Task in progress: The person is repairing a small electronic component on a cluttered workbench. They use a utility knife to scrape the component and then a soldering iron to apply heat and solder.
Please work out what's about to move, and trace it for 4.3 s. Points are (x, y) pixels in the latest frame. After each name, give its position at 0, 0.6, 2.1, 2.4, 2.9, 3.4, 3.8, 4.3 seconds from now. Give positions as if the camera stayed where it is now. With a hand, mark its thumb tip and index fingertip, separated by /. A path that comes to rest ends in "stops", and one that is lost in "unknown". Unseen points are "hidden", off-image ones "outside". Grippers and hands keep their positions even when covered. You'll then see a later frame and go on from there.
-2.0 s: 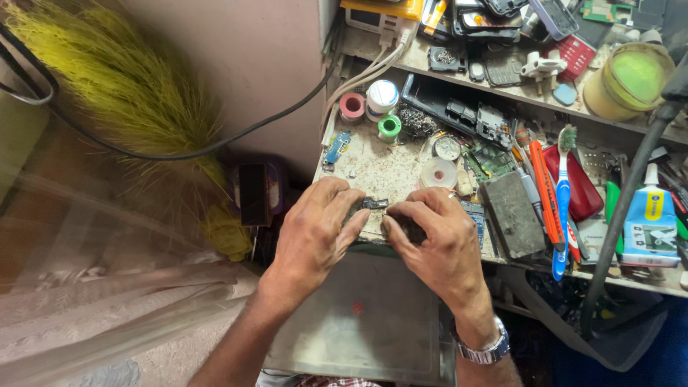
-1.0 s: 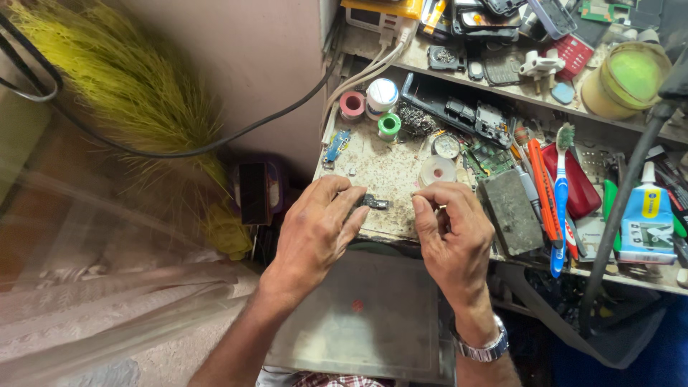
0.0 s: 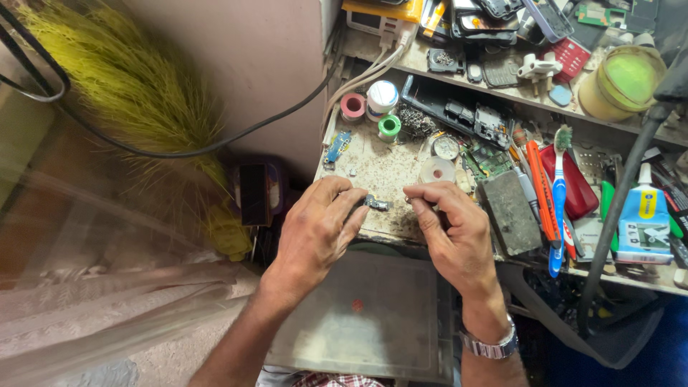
translucent plastic box with red dot: (356, 310) (356, 310) (356, 310) (357, 326) (359, 326) (372, 333) (370, 342) (257, 330)
tiny metal connector: (409, 200) (407, 205) (437, 189) hidden hidden hidden hidden hidden
left hand: (364, 210)/(363, 193) (365, 209)/(364, 193) (303, 295)/(307, 284) (287, 296)/(280, 274) (311, 316)/(287, 269) (321, 319)/(304, 279) (292, 307)/(298, 305) (157, 309)/(170, 300)
right hand: (417, 203)/(411, 192) (416, 203)/(428, 187) (448, 193)/(455, 180) (481, 277)/(481, 269) (453, 325)/(454, 319) (466, 335)/(468, 326) (477, 321)/(481, 313) (428, 314)/(431, 301)

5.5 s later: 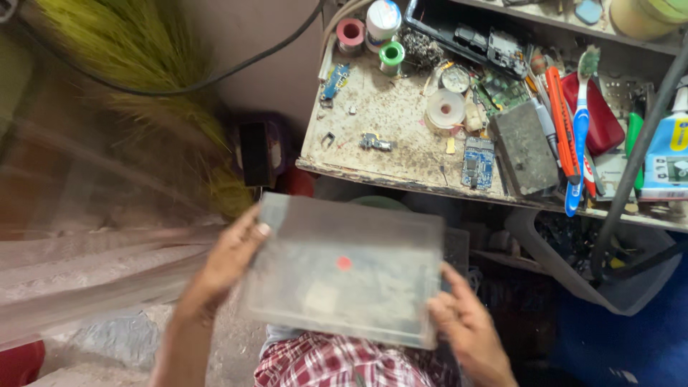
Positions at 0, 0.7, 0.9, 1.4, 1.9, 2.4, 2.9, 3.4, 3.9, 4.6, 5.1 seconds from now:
translucent plastic box with red dot: (344, 269) (315, 270) (320, 265) (393, 265) (394, 266) (395, 267) (407, 253) (416, 204) hidden hidden hidden
clear compartment organizer box: (456, 253) (456, 253) (456, 253) hidden hidden hidden (449, 332) (475, 223) hidden hidden hidden
round green compartment container: (376, 202) (376, 202) (376, 202) (376, 202) (376, 202) (376, 202) (376, 202) (376, 202) (381, 249) stops
left hand: (265, 230)/(262, 208) (232, 261)/(244, 239) (234, 254)/(247, 232) (325, 243)/(312, 214) (329, 243)/(320, 214) (333, 243)/(320, 213) (338, 230)/(325, 198) (342, 181)/(336, 159) (341, 236)/(335, 223) stops
right hand: (433, 305)/(437, 268) (377, 385)/(363, 374) (398, 379)/(388, 358) (472, 337)/(474, 320) (474, 326)/(468, 306) (472, 322)/(475, 304) (487, 299)/(473, 283) (512, 205)/(516, 192) (528, 114)/(537, 102) (553, 80)/(568, 67) (529, 116)/(546, 102)

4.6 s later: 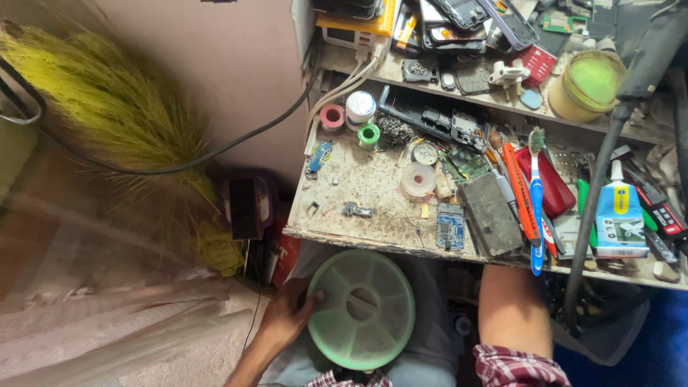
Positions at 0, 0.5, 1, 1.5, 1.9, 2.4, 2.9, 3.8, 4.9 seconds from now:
round green compartment container: (361, 307) (361, 307) (360, 299) (400, 273) hidden hidden hidden hidden hidden
left hand: (319, 293)/(314, 282) (318, 292)/(319, 278) (313, 286)/(312, 270) (349, 251)/(350, 241) (317, 275)/(321, 259) (281, 298)/(302, 273) (283, 295)/(306, 272) (344, 229)/(349, 211) (352, 226)/(341, 209)
right hand: (503, 150)/(514, 138) (486, 179)/(499, 166) (483, 188)/(497, 173) (438, 268)/(438, 255) (488, 188)/(500, 172) (465, 187)/(479, 172) (461, 186)/(475, 170) (440, 288)/(442, 272) unknown

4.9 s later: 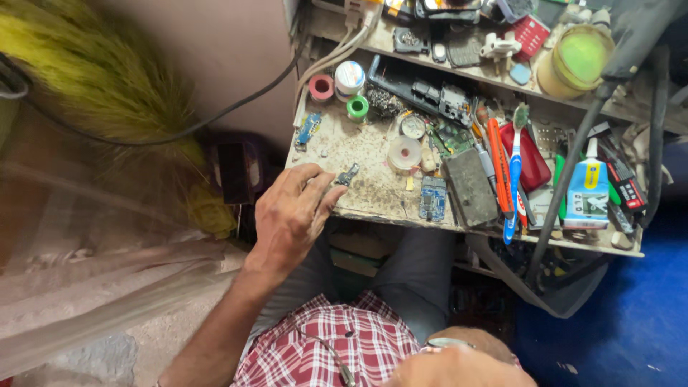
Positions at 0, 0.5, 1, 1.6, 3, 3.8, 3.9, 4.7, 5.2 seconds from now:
orange utility knife: (499, 167) (499, 167) (499, 167) (499, 167) (523, 154) (455, 209) (456, 209) (402, 210) (399, 207)
left hand: (341, 190)/(330, 174) (339, 189)/(331, 173) (330, 186)/(328, 171) (345, 194)/(336, 172) (344, 185)/(337, 171) (332, 175)/(327, 173) (333, 176)/(327, 173) (343, 190)/(340, 173) (342, 188)/(340, 168)

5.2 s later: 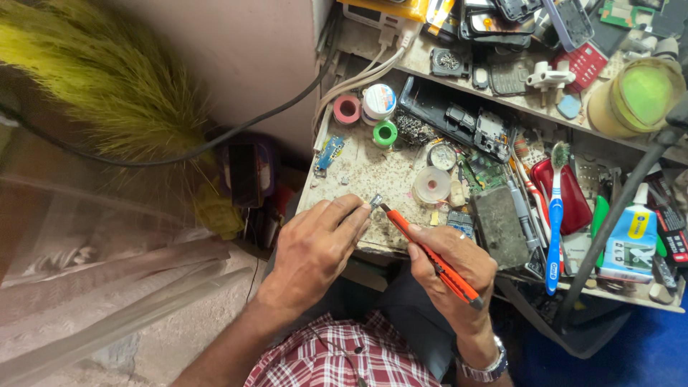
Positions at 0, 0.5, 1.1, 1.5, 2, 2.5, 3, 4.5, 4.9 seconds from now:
small circuit board: (374, 202) (375, 201) (373, 205) (386, 210) (381, 212) (385, 217) (381, 213) (376, 215) (377, 216)
orange utility knife: (430, 255) (438, 250) (453, 264) (484, 314) (464, 360) (520, 335) (509, 315) (444, 348) (473, 334)
left hand: (367, 228)/(367, 206) (367, 227)/(366, 205) (368, 227)/(367, 211) (380, 233)/(380, 216) (377, 232)/(377, 217) (384, 235)/(384, 221) (381, 234)/(375, 217) (368, 234)/(366, 223) (368, 236)/(366, 225)
right hand: (411, 244)/(414, 226) (419, 239)/(420, 222) (437, 254)/(441, 234) (463, 300)/(473, 276) (453, 349)/(448, 325) (496, 327)/(492, 304) (498, 314)/(488, 288) (430, 327)/(432, 317) (454, 312)/(466, 302)

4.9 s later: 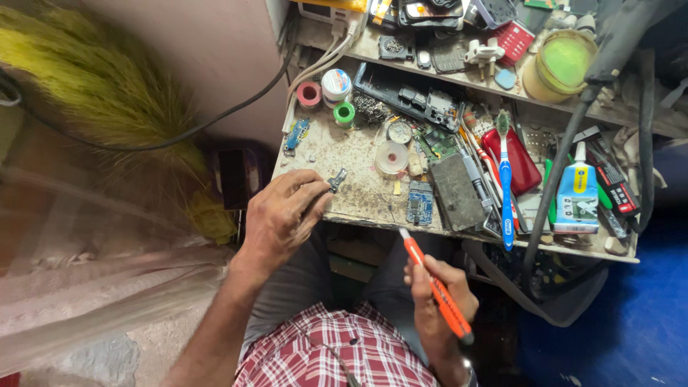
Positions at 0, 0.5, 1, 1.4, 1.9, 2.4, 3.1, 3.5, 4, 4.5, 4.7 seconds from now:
orange utility knife: (436, 286) (436, 289) (415, 301) (461, 288) (459, 292) (459, 301) (468, 288) (463, 279) (462, 275) stops
left hand: (328, 196)/(325, 186) (327, 200)/(325, 188) (342, 228)/(340, 213) (387, 272)/(394, 248) (385, 255)/(391, 248) (371, 251)/(375, 244) (340, 243)/(340, 245) (282, 209)/(277, 191) (277, 215)/(267, 195) (272, 223)/(253, 211) (264, 209)/(254, 193)
right hand: (419, 268)/(429, 258) (418, 270)/(430, 262) (410, 296)/(404, 278) (454, 285)/(450, 267) (445, 282)/(445, 267) (439, 287)/(444, 272) (455, 286)/(451, 268) (456, 276)/(452, 259) (459, 275)/(453, 258) stops

